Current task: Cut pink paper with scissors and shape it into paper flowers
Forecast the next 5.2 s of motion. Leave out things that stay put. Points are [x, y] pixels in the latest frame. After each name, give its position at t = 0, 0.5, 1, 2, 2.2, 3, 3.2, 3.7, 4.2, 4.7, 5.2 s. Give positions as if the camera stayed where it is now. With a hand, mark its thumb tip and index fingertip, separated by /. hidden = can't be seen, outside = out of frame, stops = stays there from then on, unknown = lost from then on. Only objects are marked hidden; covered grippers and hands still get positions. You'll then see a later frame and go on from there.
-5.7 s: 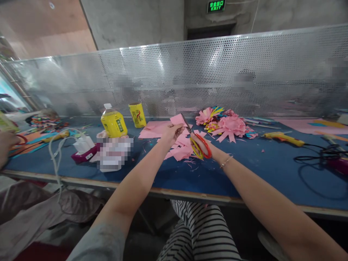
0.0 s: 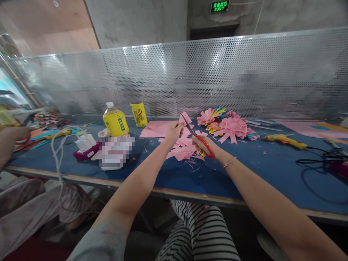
small folded pink paper piece: [184, 119] [185, 118] [185, 119] [187, 119] [189, 120] [189, 122] [189, 122] [188, 122] [188, 122] [190, 124] [189, 126]

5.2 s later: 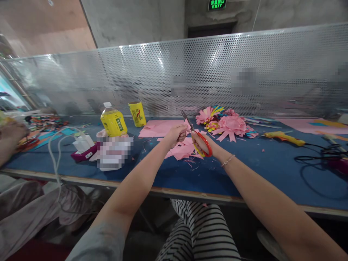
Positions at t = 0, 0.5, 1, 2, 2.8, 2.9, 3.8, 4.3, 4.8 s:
red and yellow scissors: [196, 136] [205, 133] [204, 131] [203, 131] [201, 135] [202, 141] [203, 144] stops
small folded pink paper piece: [187, 125] [188, 128] [193, 132] [191, 132] [188, 130] [187, 129] [194, 131] stops
left hand: [188, 126]/[182, 133] [189, 129]/[190, 133] [192, 133]/[189, 133] [190, 132]/[189, 132] [187, 133]/[185, 132] [186, 132]/[184, 131] [191, 132]/[188, 130] stops
right hand: [191, 131]/[195, 143] [196, 132]/[202, 134] [193, 135]/[200, 132] [193, 135]/[200, 133] [199, 138]/[203, 137] [202, 142]/[204, 141] [198, 131]/[199, 131] stops

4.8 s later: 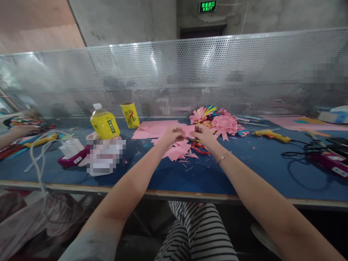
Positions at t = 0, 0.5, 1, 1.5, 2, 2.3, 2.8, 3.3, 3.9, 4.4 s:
left hand: [185, 134]/[182, 131] [185, 131]/[183, 129] [183, 130]/[180, 129] [181, 130]/[179, 128] [180, 130]/[179, 129] [181, 131]/[180, 129] [180, 130]/[179, 128] [180, 130]/[179, 128] [178, 129]/[178, 129] [189, 135]/[188, 137]

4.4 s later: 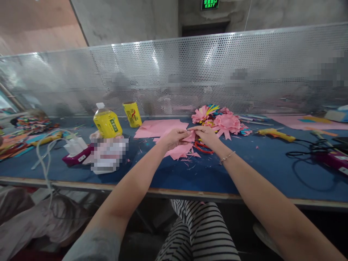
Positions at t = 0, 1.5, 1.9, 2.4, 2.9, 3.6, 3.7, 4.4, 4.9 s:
right hand: [196, 132]/[188, 131] [190, 131]/[192, 132] [190, 131]/[193, 132] [192, 129]/[193, 131] [192, 131]/[193, 133] [194, 130]/[195, 132] stops

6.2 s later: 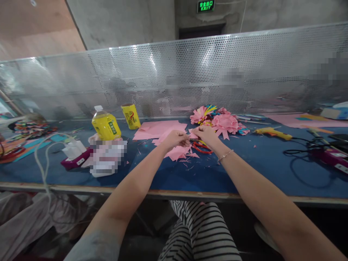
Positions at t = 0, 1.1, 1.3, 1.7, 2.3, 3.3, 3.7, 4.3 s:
left hand: [191, 136]/[189, 141] [192, 139]/[188, 142] [192, 139]/[189, 142] [191, 138]/[188, 142] [188, 137]/[190, 138] [187, 132]/[186, 135] stops
right hand: [190, 130]/[197, 135] [191, 130]/[191, 136] [192, 129]/[196, 137] [196, 125]/[196, 133] [195, 134]/[192, 133] [188, 134]/[192, 137] [188, 136]/[194, 139] [190, 134]/[196, 139]

